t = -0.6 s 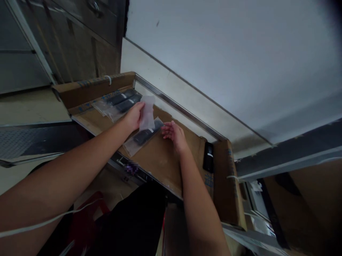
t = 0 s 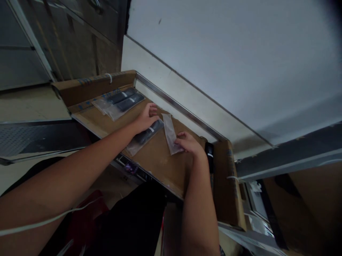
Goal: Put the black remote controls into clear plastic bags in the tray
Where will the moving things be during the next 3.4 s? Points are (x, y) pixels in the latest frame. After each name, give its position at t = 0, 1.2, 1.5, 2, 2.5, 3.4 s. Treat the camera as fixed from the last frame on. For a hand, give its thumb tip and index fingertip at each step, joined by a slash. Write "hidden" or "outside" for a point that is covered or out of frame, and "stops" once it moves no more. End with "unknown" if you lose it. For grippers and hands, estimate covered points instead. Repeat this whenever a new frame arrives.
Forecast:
black remote control in clear bag: (145, 135) (146, 136) (145, 136) (144, 136) (145, 136) (162, 127)
left hand: (159, 118)/(156, 107) (159, 127)/(160, 119) (158, 125)/(159, 121) (159, 125)/(159, 121) (159, 126)/(160, 121) (161, 137)/(157, 131)
right hand: (175, 140)/(177, 136) (169, 123)/(173, 111) (161, 124)/(164, 117) (160, 125)/(164, 118) (162, 120)/(167, 115) (177, 117)/(172, 116)

